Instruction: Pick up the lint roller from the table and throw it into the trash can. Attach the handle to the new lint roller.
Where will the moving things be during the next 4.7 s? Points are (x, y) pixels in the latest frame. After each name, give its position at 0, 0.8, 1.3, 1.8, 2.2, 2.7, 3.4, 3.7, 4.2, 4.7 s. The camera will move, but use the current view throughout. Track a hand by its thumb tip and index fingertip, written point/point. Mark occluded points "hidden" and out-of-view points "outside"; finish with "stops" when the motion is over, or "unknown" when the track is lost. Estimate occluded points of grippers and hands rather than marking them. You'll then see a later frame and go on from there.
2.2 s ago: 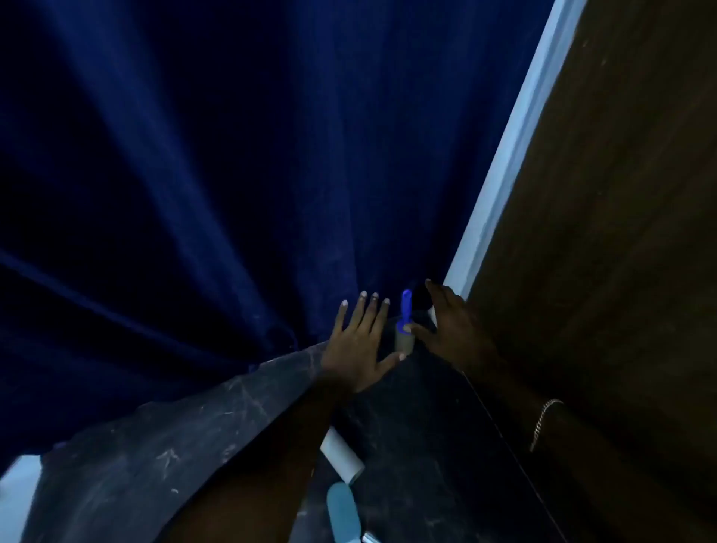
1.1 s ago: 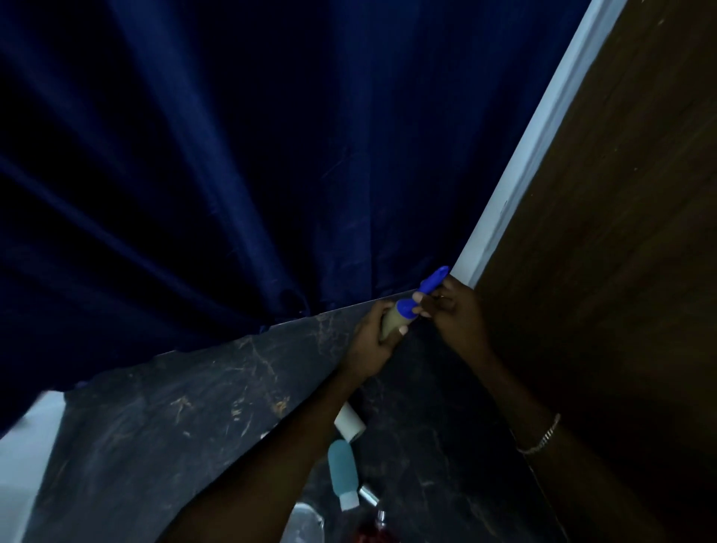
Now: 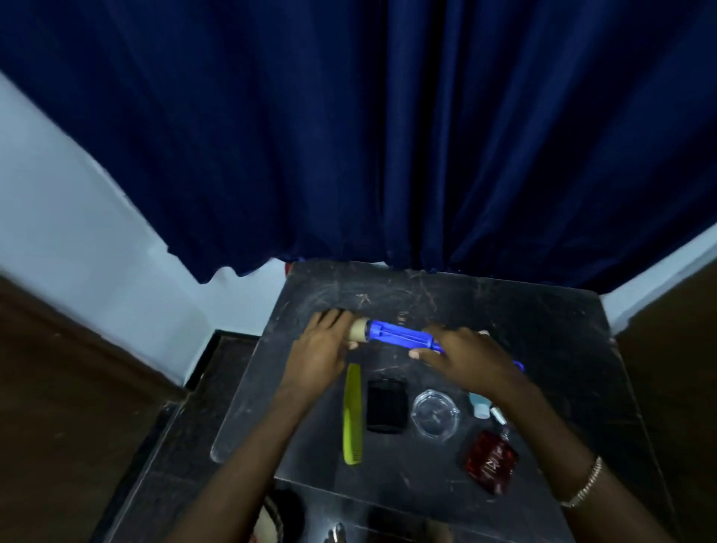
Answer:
blue lint roller handle: (439, 346) (257, 421) (198, 501) (235, 503) (234, 506) (204, 523) (257, 447) (350, 405) (507, 389) (571, 402)
brown cardboard lint roll: (350, 330) (150, 450) outside outside outside hidden hidden hidden hidden hidden
left hand: (350, 347)/(354, 324) (165, 460)/(149, 440) outside outside outside outside (204, 470)/(178, 432) (308, 410)/(292, 366) (465, 383)/(455, 341) (487, 362)/(509, 340)
right hand: (413, 350)/(423, 332) (234, 424)/(241, 427) (174, 510)/(184, 511) (215, 512)/(223, 512) (217, 516)/(221, 515) (186, 535)/(190, 532) (236, 451)/(242, 450) (328, 404)/(335, 398) (490, 383)/(491, 380) (556, 395)/(559, 392)

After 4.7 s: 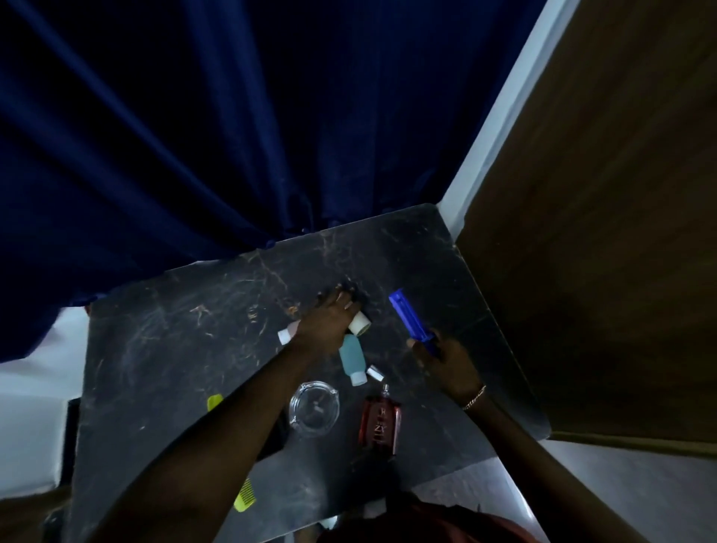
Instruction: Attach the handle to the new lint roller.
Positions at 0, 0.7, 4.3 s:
blue lint roller handle: (426, 339) (427, 341) (422, 249)
white lint roll: (354, 319) (356, 310) (410, 230)
left hand: (346, 330)/(361, 297) (351, 325)/(354, 295) (316, 315)/(282, 274)
right hand: (410, 342)/(414, 333) (413, 344)/(418, 333) (424, 256)/(433, 253)

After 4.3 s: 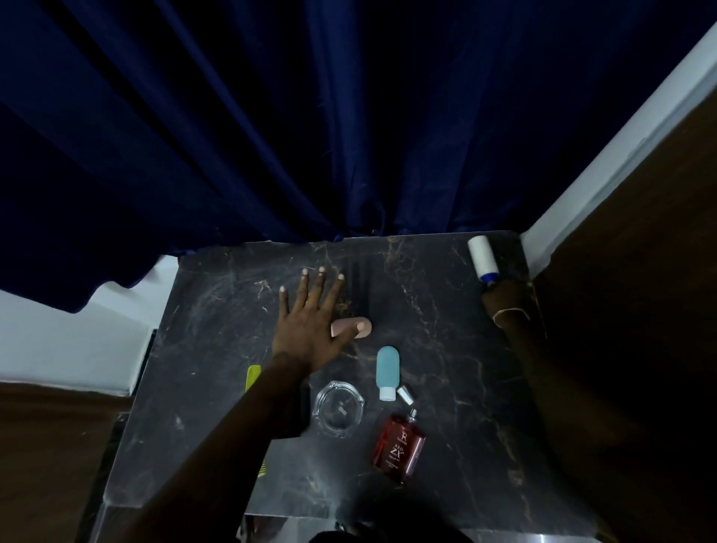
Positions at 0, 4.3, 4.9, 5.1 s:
blue lint roller handle: (490, 280) (423, 291) (423, 278) (464, 252)
white lint roll: (482, 256) (414, 267) (407, 269) (445, 256)
left hand: (358, 322)/(337, 273) (338, 316)/(325, 271) (393, 281)/(403, 254) (440, 270)/(442, 249)
right hand: (490, 288)/(502, 288) (425, 304)/(429, 304) (432, 282)/(435, 289) (474, 253)/(481, 248)

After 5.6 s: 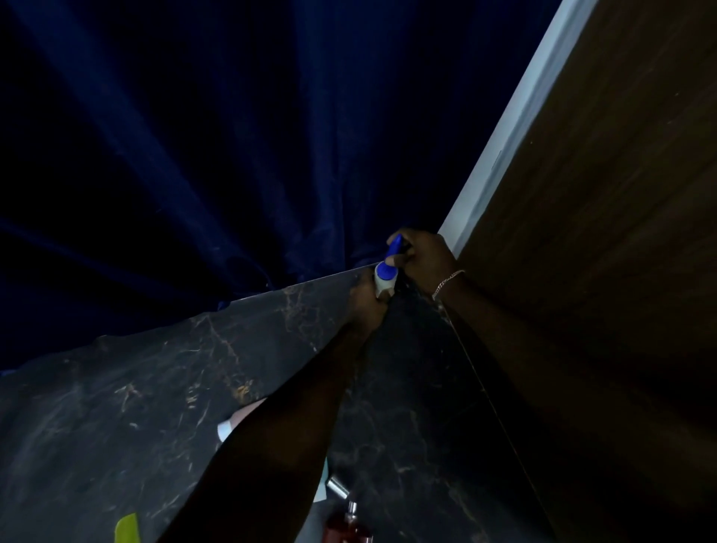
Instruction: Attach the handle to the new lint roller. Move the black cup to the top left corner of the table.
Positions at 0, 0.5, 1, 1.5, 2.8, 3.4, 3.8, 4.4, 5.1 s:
black cup: outside outside outside outside outside outside outside (1, 397) (5, 397)
left hand: (389, 287)/(379, 270) (392, 290)/(376, 269) (376, 289)/(356, 257) (307, 356)/(288, 294) outside outside outside (4, 426)/outside outside
right hand: (393, 261)/(390, 245) (391, 261)/(394, 250) (393, 271)/(397, 245) (356, 325)/(386, 252) outside outside outside (37, 411)/(16, 380) outside/(22, 409)

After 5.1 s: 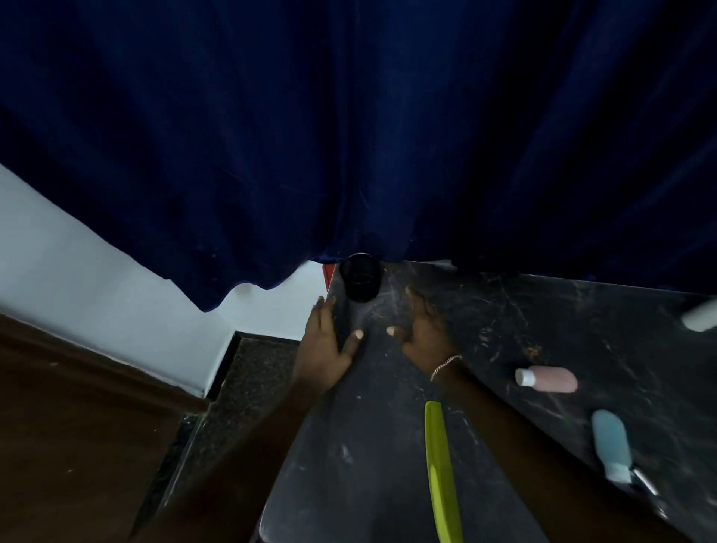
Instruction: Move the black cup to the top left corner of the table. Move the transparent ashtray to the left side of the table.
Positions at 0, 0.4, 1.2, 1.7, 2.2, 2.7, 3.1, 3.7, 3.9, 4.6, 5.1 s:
transparent glass ashtray: (561, 480) (561, 480) (561, 480) (561, 480) (545, 468) (464, 407) (387, 362) (344, 337) stops
left hand: (361, 330)/(331, 297) (407, 428)/(391, 369) (559, 496)/(549, 437) (538, 480)/(534, 464) (515, 469)/(520, 465) (436, 408)/(440, 406) (365, 369)/(366, 363) (326, 345)/(324, 343) (330, 342)/(326, 340) (332, 343)/(327, 344) (337, 349)/(325, 325)
right hand: (389, 329)/(411, 289) (432, 427)/(462, 368) (589, 504)/(613, 466) (587, 497)/(592, 478) (574, 487)/(572, 468) (490, 424)/(489, 407) (410, 372)/(410, 359) (364, 340)/(365, 333) (365, 337)/(367, 328) (361, 339)/(366, 332) (360, 357)/(379, 333)

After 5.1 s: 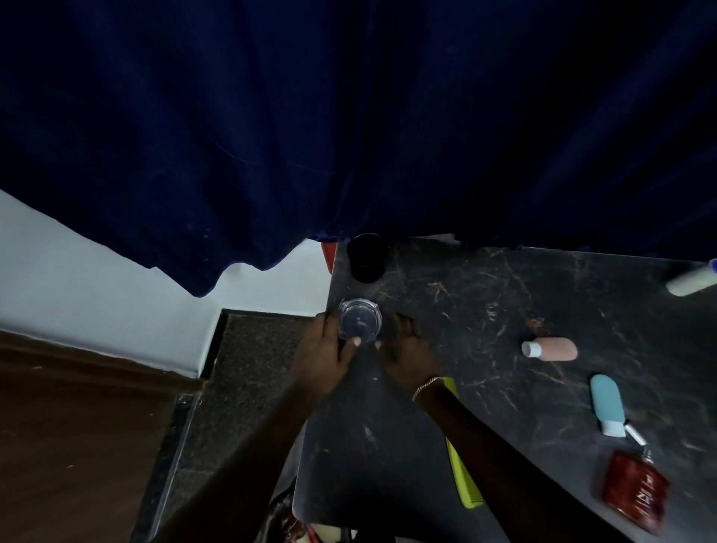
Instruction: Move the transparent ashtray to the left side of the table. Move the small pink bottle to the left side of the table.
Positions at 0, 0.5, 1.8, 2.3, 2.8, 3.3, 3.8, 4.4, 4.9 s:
small pink bottle: (551, 349) (551, 349) (560, 347) (536, 357) (471, 328) (427, 305) (420, 298) stops
left hand: (356, 337)/(339, 312) (434, 383)/(428, 342) (549, 348)/(544, 340) (527, 369)/(522, 361) (462, 344)/(462, 329) (430, 317)/(421, 302) (418, 307)/(413, 294) (427, 311)/(406, 282) (474, 380)/(465, 334)
right hand: (378, 342)/(393, 316) (453, 390)/(477, 354) (580, 359)/(579, 351) (553, 376)/(549, 363) (467, 352)/(470, 341) (432, 315)/(431, 300) (423, 310)/(425, 293) (432, 318)/(443, 285) (485, 389)/(510, 346)

